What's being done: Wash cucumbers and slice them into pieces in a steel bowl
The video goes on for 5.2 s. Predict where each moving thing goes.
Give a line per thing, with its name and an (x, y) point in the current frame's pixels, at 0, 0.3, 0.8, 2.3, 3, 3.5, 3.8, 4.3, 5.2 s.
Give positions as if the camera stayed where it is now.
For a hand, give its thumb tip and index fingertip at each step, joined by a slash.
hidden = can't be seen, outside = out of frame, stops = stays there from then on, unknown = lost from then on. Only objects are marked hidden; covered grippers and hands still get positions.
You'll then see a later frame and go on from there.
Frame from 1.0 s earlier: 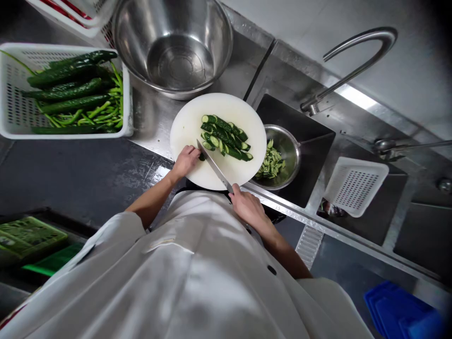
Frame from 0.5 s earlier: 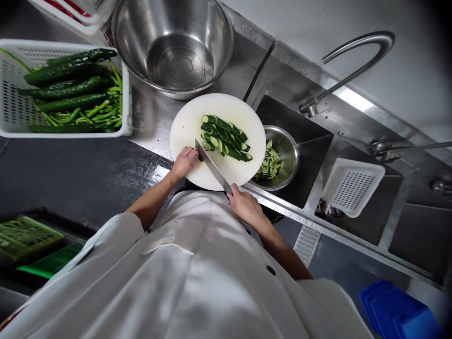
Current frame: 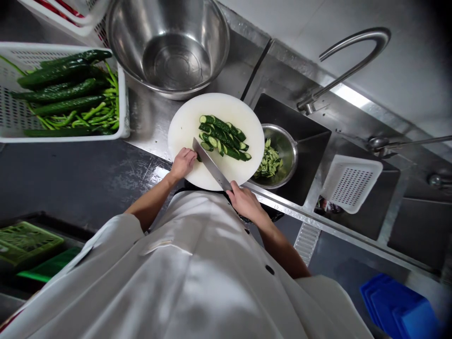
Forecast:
steel kitchen cleaver: (214, 169) (225, 179) (209, 174) (228, 171) (241, 177) (240, 176) (235, 176) (232, 174) (231, 175)
pile of cucumber chunks: (223, 137) (223, 139) (224, 129) (220, 115) stops
left hand: (193, 157)/(196, 160) (210, 152)/(213, 134) (214, 137)/(221, 127) (220, 129)/(221, 133) (223, 142)/(230, 138) (218, 165)/(223, 167) stops
right hand: (228, 193)/(229, 189) (248, 204)/(247, 202) (229, 197)/(228, 192) (235, 194)/(234, 189) (249, 204)/(248, 200) (248, 206)/(247, 205) (245, 206)/(245, 203) (241, 207)/(242, 205) (237, 206)/(238, 204)

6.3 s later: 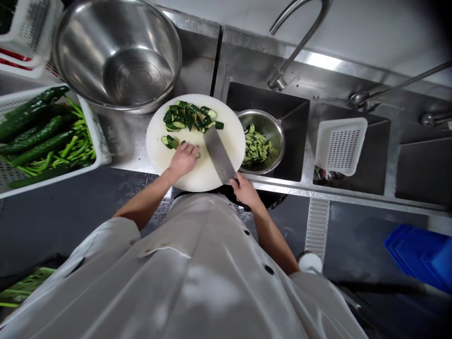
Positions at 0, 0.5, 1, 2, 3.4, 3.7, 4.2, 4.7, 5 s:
steel kitchen cleaver: (221, 158) (219, 169) (215, 168) (222, 172) (213, 167) (210, 167) (207, 175) (212, 170) (206, 165)
left hand: (195, 157)/(199, 151) (197, 160)/(204, 159) (197, 160)/(202, 159) (191, 153)/(191, 149) (195, 163)/(202, 162) (195, 162)/(201, 162) (175, 140)/(178, 135) (194, 165)/(200, 164) (194, 165)/(199, 163)
right hand: (232, 180)/(231, 176) (234, 196)/(235, 191) (231, 194)/(233, 188) (239, 199)/(240, 193) (227, 192)/(229, 186) (225, 191)/(227, 186) (227, 197)/(227, 193) (229, 196)/(231, 191) (224, 190)/(226, 187)

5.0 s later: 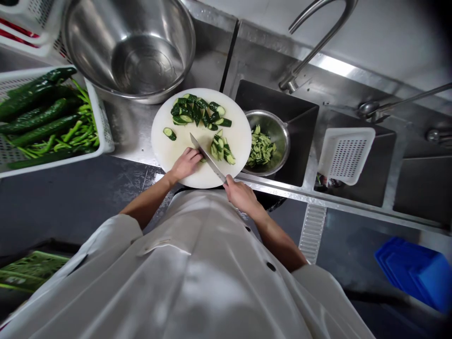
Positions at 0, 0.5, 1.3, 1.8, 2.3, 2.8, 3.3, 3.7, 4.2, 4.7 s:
steel kitchen cleaver: (210, 162) (209, 163) (219, 162) (209, 162) (208, 164) (207, 170) (219, 162) (220, 165) (219, 166) (214, 163)
diagonally cut cucumber piece: (169, 134) (169, 134) (191, 149) (196, 156) (196, 156) hidden hidden hidden hidden hidden
diagonally cut cucumber piece: hidden hidden hidden hidden hidden hidden (189, 125) (194, 145) (204, 159) (204, 159)
left hand: (198, 160)/(204, 159) (197, 160)/(201, 160) (189, 151)/(190, 147) (195, 156)/(199, 156) (195, 156)/(196, 158) (184, 130)/(179, 123) (192, 131)/(186, 126) (191, 148)/(195, 142) (197, 159)/(203, 159) (198, 159)/(203, 159)

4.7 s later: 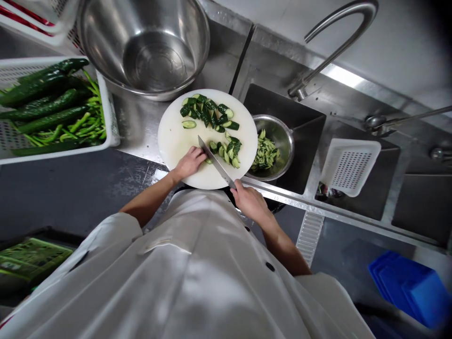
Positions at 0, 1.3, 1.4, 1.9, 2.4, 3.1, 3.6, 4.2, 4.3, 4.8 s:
steel kitchen cleaver: (218, 165) (221, 167) (220, 167) (211, 167) (210, 164) (206, 174) (219, 164) (213, 161) stops
diagonally cut cucumber piece: (189, 124) (195, 145) (199, 158) (199, 158) (198, 158) hidden hidden hidden hidden hidden
left hand: (201, 159)/(206, 159) (196, 143)/(195, 147) (201, 153)/(197, 158) (195, 157)/(197, 159) (191, 156)/(194, 159) (186, 121)/(182, 113) (196, 156)/(196, 150) (204, 157)/(205, 157) stops
right hand: (230, 190)/(233, 185) (234, 191)/(233, 187) (234, 193)/(235, 187) (228, 193)/(230, 189) (225, 189)/(227, 185) (224, 196)/(224, 193) (230, 189)/(231, 186) (226, 191)/(227, 187) stops

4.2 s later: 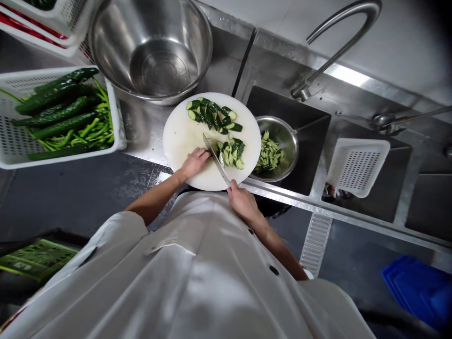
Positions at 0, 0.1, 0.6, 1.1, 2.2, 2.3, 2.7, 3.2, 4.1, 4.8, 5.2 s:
steel kitchen cleaver: (218, 163) (219, 164) (217, 164) (214, 161) (225, 163) (230, 160) (228, 162) (224, 164) (224, 167) (223, 167) (227, 169)
pile of cucumber chunks: (213, 115) (213, 115) (213, 115) (213, 115) (198, 112) (197, 112) (195, 115) stops
left hand: (209, 159)/(209, 159) (207, 158)/(210, 158) (206, 158)/(208, 160) (206, 159)/(207, 163) (202, 138)/(209, 131) (202, 138)/(207, 131) (211, 164)/(214, 158) (211, 165)/(215, 157) (214, 163)/(216, 163) stops
right hand: (231, 192)/(232, 188) (230, 191)/(231, 186) (229, 191)/(231, 186) (226, 188)/(227, 183) (240, 186)/(239, 183) (243, 182)/(242, 179) (238, 188)/(239, 185) (235, 190)/(236, 185) (238, 195)/(238, 192) (236, 195)/(237, 189) (241, 199)/(243, 192)

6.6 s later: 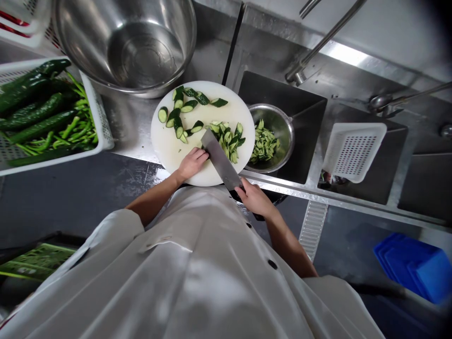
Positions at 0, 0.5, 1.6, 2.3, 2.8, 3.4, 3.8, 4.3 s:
steel kitchen cleaver: (222, 163) (218, 156) (222, 162) (216, 162) (213, 162) (213, 162) (218, 173) (216, 157)
diagonally cut cucumber piece: (197, 125) (197, 125) (206, 150) (205, 159) (203, 159) hidden hidden hidden
left hand: (203, 158)/(209, 159) (202, 158)/(209, 159) (200, 152)/(206, 147) (204, 159)/(206, 158) (203, 159)/(206, 159) (201, 159)/(205, 161) (190, 139)/(189, 133) (201, 154)/(203, 149)
right hand: (236, 187)/(234, 182) (232, 183)/(233, 183) (233, 188)/(234, 182) (228, 190)/(230, 185) (228, 191)/(230, 186) (225, 189)/(227, 184) (239, 200)/(238, 197) (229, 185)/(231, 179)

